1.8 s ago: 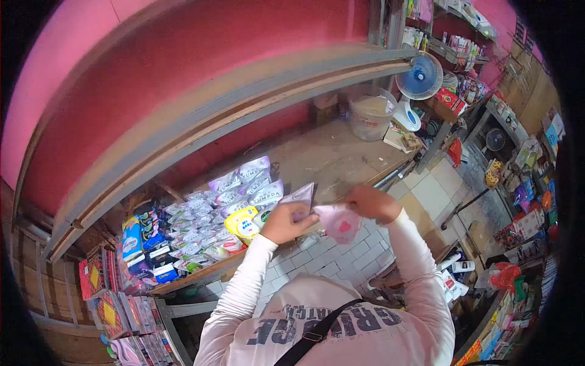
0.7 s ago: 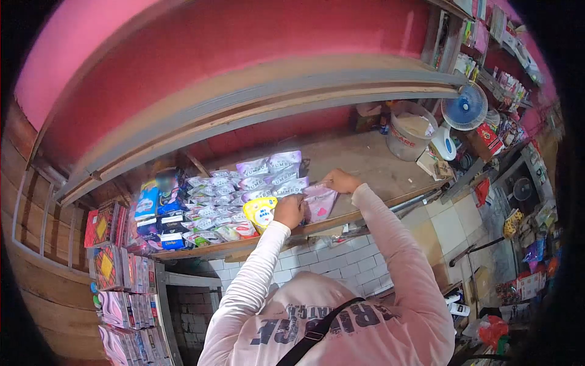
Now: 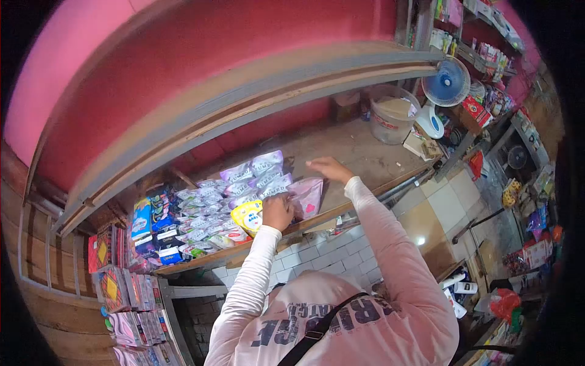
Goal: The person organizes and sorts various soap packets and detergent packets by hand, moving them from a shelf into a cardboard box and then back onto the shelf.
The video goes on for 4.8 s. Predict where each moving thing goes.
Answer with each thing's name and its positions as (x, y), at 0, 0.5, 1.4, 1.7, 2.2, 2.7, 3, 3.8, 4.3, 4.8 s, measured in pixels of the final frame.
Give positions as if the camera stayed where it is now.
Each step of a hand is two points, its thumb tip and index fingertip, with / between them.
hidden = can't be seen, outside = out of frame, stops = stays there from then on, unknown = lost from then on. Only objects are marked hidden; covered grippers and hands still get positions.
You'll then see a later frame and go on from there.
yellow Nuvo soap pouch: hidden hidden (371, 347) (371, 347) (371, 347) (371, 347) (372, 349) outside outside outside
left hand: (292, 203)/(291, 196) (311, 230)/(313, 226) (304, 268)/(302, 262) (329, 279)/(329, 276) outside (367, 347)/(371, 344) (366, 348)/(369, 345) outside (355, 354)/(360, 348) (353, 349)/(352, 343)
right hand: (309, 164)/(310, 168) (360, 229)/(357, 232) (306, 347)/(305, 348) (340, 360)/(329, 360) outside outside outside outside outside outside

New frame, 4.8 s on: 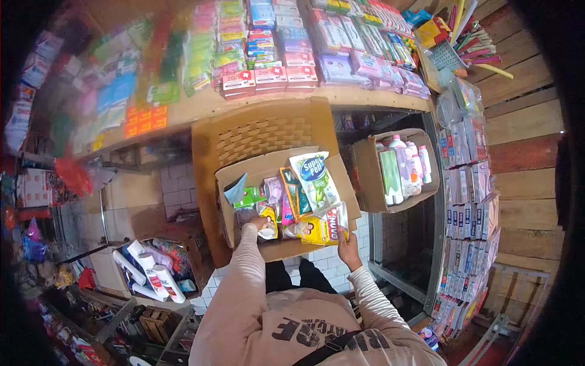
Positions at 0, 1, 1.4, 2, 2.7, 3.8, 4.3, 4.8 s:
yellow Nuvo soap pouch: (322, 228) (296, 319) outside outside outside outside outside outside
yellow Nuvo soap pouch: (267, 221) outside outside outside outside outside outside outside
left hand: (270, 219)/(268, 221) outside/(280, 362) outside outside outside outside outside outside
right hand: (339, 229)/(334, 230) (305, 327)/(306, 312) outside outside outside outside outside outside

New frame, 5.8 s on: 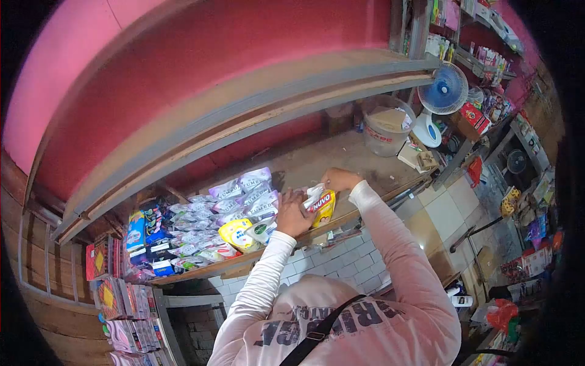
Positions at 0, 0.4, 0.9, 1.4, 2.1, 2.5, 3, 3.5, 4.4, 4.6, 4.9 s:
left hand: (311, 211)/(305, 196) (296, 210)/(299, 197) (293, 214)/(296, 204) (289, 221)/(291, 210) (297, 288)/(302, 285) (292, 284)/(289, 281) outside outside/(343, 359) outside outside outside
right hand: (326, 189)/(325, 188) (317, 187)/(314, 186) (316, 190)/(317, 187) (326, 170)/(331, 168) (316, 343)/(317, 342) outside outside outside outside outside outside

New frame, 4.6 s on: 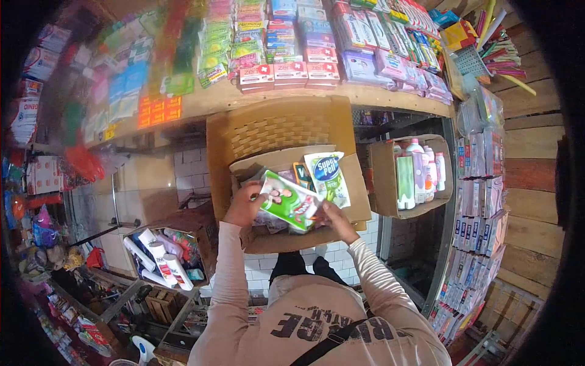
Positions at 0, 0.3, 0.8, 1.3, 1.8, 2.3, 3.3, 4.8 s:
green Nuvo soap pouch: (291, 201) (331, 203) (331, 225) (330, 224) (332, 229) (338, 266) outside outside
green Nuvo soap pouch: hidden (262, 185) (262, 185) (258, 190) (261, 223) outside outside outside
left hand: (266, 197)/(268, 191) (284, 191)/(285, 187) (282, 201)/(277, 201) (269, 193)/(267, 191) (268, 206)/(266, 206) (291, 338)/(288, 336) outside/(321, 365) outside
right hand: (325, 207)/(318, 206) (341, 210)/(338, 210) (342, 235)/(341, 232) (341, 232)/(339, 230) (347, 234)/(349, 229) (347, 261)/(351, 253) outside outside

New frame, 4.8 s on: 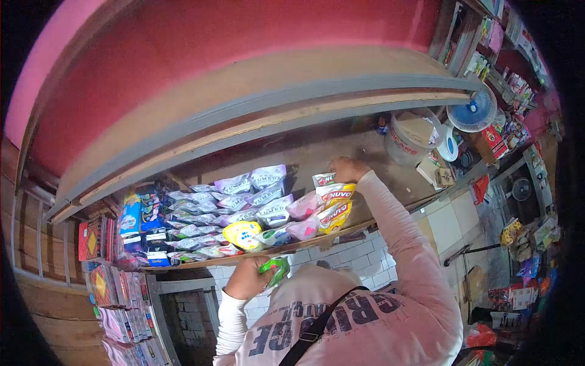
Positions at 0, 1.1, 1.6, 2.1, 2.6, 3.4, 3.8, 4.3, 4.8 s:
green Nuvo soap pouch: (275, 270) (302, 166) (301, 186) stops
left hand: (276, 268)/(274, 266) (282, 163)/(286, 158) (289, 184)/(286, 182) (286, 188)/(286, 186) (292, 185)/(291, 179) (291, 296)/(296, 289) (312, 333)/(322, 326) outside outside/(347, 365)
right hand: (335, 183)/(333, 173) (308, 161)/(299, 152) (308, 177)/(303, 173) (306, 185)/(306, 183) (333, 168)/(334, 161) (298, 344)/(300, 344) outside outside outside

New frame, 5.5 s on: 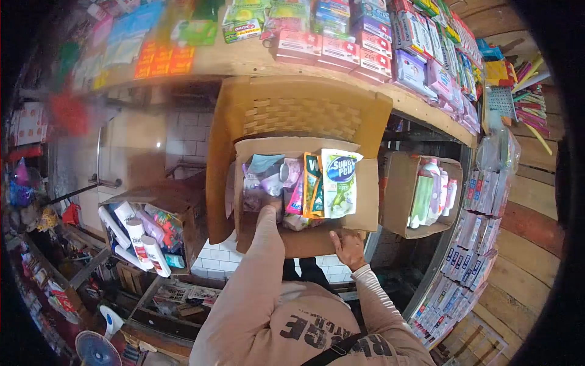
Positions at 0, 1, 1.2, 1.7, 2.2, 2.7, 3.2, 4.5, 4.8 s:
lavender Yumeda pouch: (271, 185) (331, 228) (331, 229) (328, 232) (354, 246) (320, 365) hidden outside outside
lavender Yumeda pouch: (251, 186) (251, 186) (257, 189) (259, 186) (306, 313) outside outside outside outside
left hand: (280, 197)/(276, 194) (265, 183)/(264, 182) (257, 193)/(256, 195) (259, 193)/(260, 197) (291, 323)/(281, 301) (281, 360)/(274, 352) outside outside outside
right hand: (334, 235)/(338, 235) (337, 234)/(340, 229) (340, 235)/(342, 230) (337, 238)/(342, 229) (360, 242)/(363, 218) outside/(291, 364) outside outside outside

